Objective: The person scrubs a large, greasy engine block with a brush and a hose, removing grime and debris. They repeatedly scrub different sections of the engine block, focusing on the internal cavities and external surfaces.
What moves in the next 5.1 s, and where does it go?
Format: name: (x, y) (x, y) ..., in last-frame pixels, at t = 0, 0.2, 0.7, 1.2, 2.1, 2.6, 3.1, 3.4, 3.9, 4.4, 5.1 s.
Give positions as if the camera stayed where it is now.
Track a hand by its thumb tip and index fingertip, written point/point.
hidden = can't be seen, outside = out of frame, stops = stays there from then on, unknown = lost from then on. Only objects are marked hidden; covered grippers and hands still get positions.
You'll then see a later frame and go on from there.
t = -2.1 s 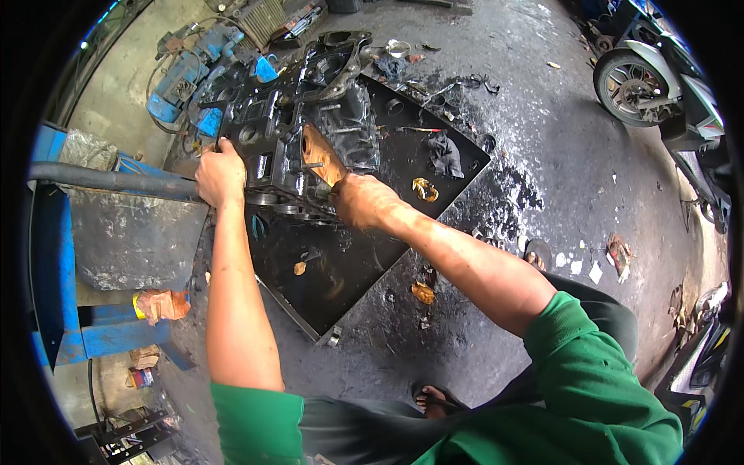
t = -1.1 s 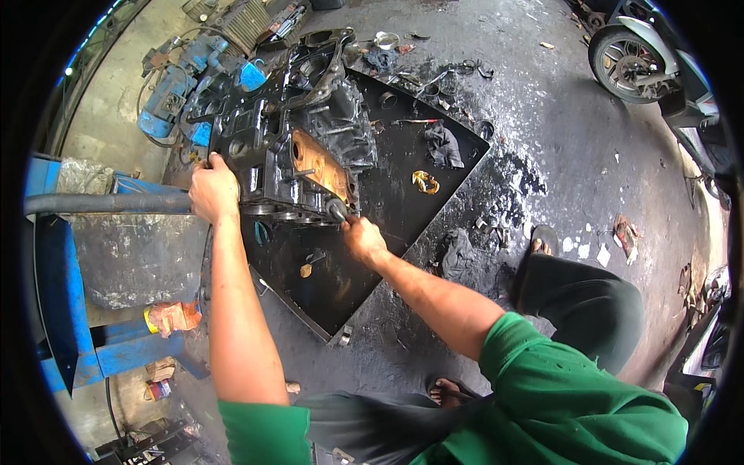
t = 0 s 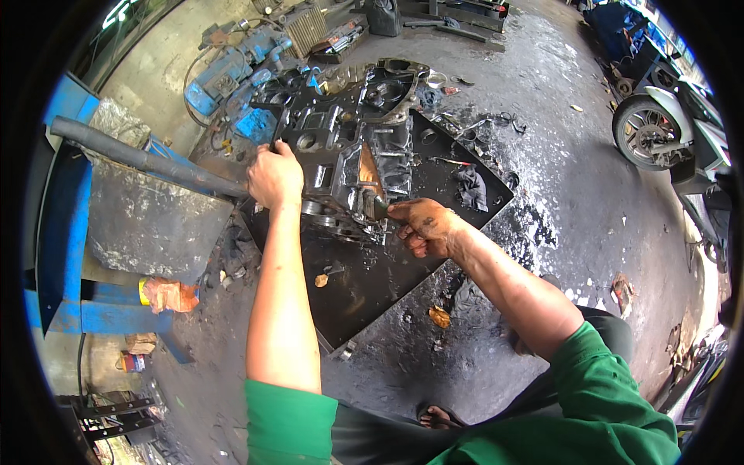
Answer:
paintbrush with yellow-tipped handle: (379, 209) (377, 216) (373, 220) (385, 207) (360, 217) hidden hidden hidden (362, 199) (379, 189) (360, 167)
right hand: (388, 214)/(385, 217) (385, 216)/(384, 225) (381, 227)/(376, 224) (382, 217)/(386, 211) (366, 249)/(367, 245) (375, 231)/(372, 223) (379, 224)/(381, 221) (382, 214)/(397, 210) (388, 212)/(388, 209) (379, 200)/(385, 176) (363, 197)/(371, 153)

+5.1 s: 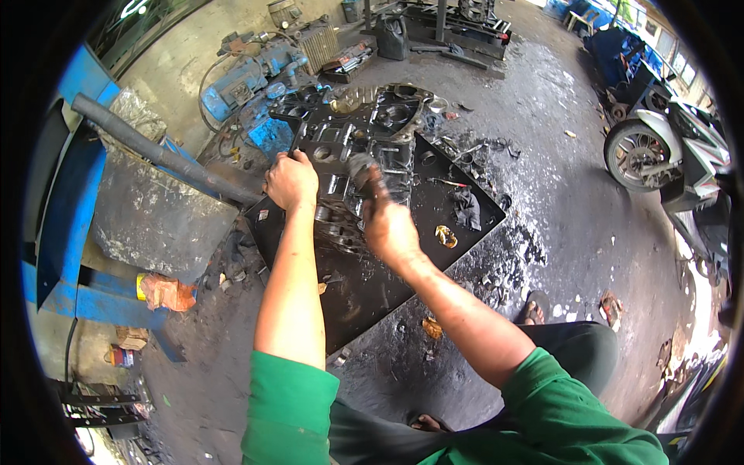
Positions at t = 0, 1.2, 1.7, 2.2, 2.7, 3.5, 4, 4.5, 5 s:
paintbrush with yellow-tipped handle: (369, 180) (364, 191) (367, 206) (378, 215) (454, 253) (454, 253) (433, 247) stops
small thin scrub brush: (450, 183) (450, 183) (450, 183) (450, 183) (445, 181) hidden hidden (367, 158) (375, 165)
left hand: (295, 151)/(286, 162) (296, 151)/(288, 162) (295, 153)/(284, 160) (292, 152)/(281, 160) (285, 154)/(268, 160) (288, 152)/(276, 158) (293, 147)/(281, 158) (294, 147)/(287, 162) (296, 146)/(287, 158)
right hand: (370, 206)/(379, 168) (375, 212)/(379, 182) (375, 228)/(380, 191) (400, 246)/(388, 216) (450, 200)/(451, 191) (441, 234)/(435, 232) (428, 240)/(430, 234) (376, 142)/(382, 120) (384, 151)/(398, 129)

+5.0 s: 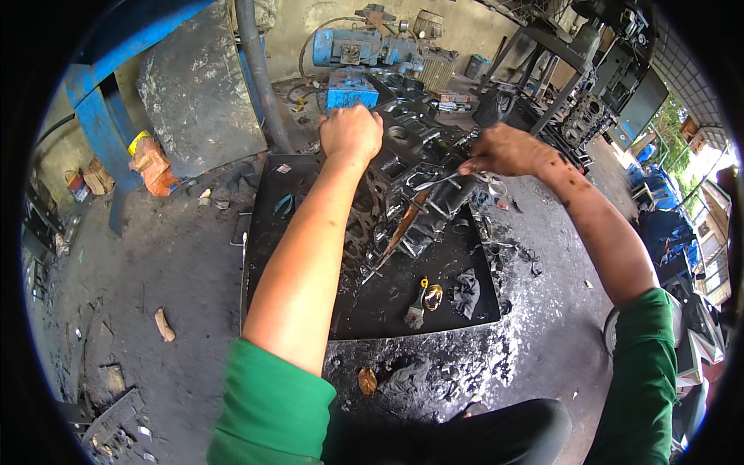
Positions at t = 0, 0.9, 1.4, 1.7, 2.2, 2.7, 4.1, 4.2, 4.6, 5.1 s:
small thin scrub brush: (439, 180) (442, 168) (429, 166) (430, 161) (424, 170) (431, 163) (426, 182) (429, 180) (455, 164) (419, 227)
right hand: (455, 176)/(477, 168) (458, 166)/(477, 159) (450, 165)/(465, 149) (454, 160)/(475, 144) (452, 164)/(469, 156) (449, 159)/(468, 144) (451, 177)/(476, 171) (455, 172)/(477, 164) (474, 161)/(498, 150) (431, 240)/(437, 238)

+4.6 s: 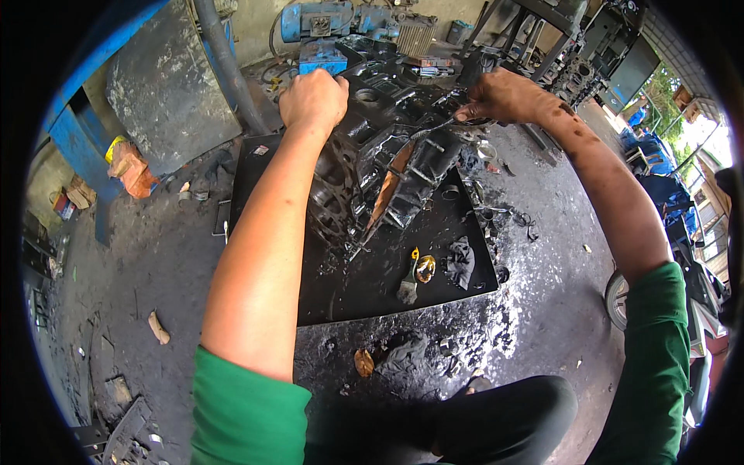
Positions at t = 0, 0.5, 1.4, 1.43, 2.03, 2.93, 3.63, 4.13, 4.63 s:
small thin scrub brush: (437, 127) (401, 196) (369, 190) (361, 183) (364, 191) (368, 193) (374, 198) (362, 185) (353, 205)
left hand: (341, 79)/(322, 91) (343, 80)/(325, 92) (330, 79)/(314, 79) (330, 79)/(313, 79) (329, 79)/(308, 78) stops
right hand: (456, 119)/(483, 107) (414, 210)/(421, 207) (383, 198)/(388, 204) (381, 199)/(386, 205) (381, 203)/(384, 212) (380, 201)/(384, 211) (382, 204)/(389, 218) (384, 197)/(386, 204) (360, 204)/(357, 230)

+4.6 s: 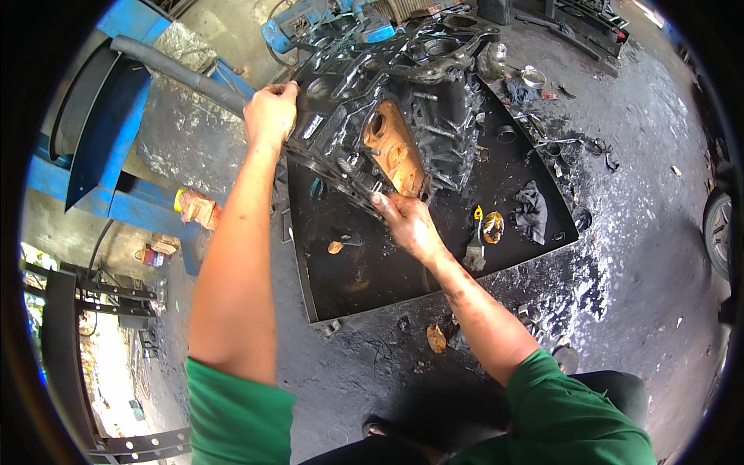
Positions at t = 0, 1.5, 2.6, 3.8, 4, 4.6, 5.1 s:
small thin scrub brush: (365, 189) (383, 177) (391, 160) (389, 154) (401, 142) (375, 167) (390, 161)
left hand: (294, 83)/(282, 89) (291, 81)/(280, 88) (303, 78)/(294, 90) (303, 75)/(301, 83) (302, 78)/(295, 89) (295, 79)/(286, 86) (290, 79)/(278, 85)
right hand: (368, 187)/(382, 212) (409, 192)/(426, 202) (411, 153)/(441, 150) (413, 149)/(440, 140) (406, 157)/(429, 148) (395, 161)/(417, 152) (403, 157)/(429, 150)

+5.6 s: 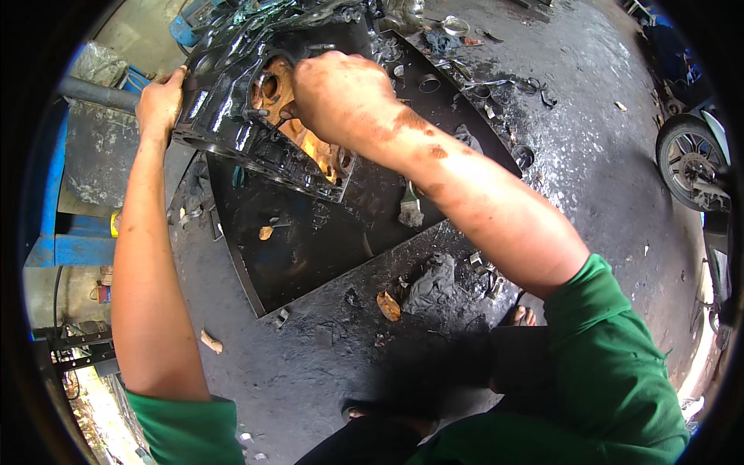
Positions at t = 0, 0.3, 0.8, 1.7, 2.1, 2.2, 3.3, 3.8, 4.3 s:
small thin scrub brush: (274, 126) (278, 140) (268, 162) (280, 173) (304, 183) (306, 181) (301, 171) (302, 155) (298, 158)
right hand: (298, 108)/(320, 95) (308, 121)/(322, 110) (289, 185)/(297, 204) (303, 184)/(327, 210) (319, 196)/(331, 219) (314, 191)/(326, 213) (317, 181)/(329, 196) (322, 159)/(339, 162) (309, 160)/(323, 166)

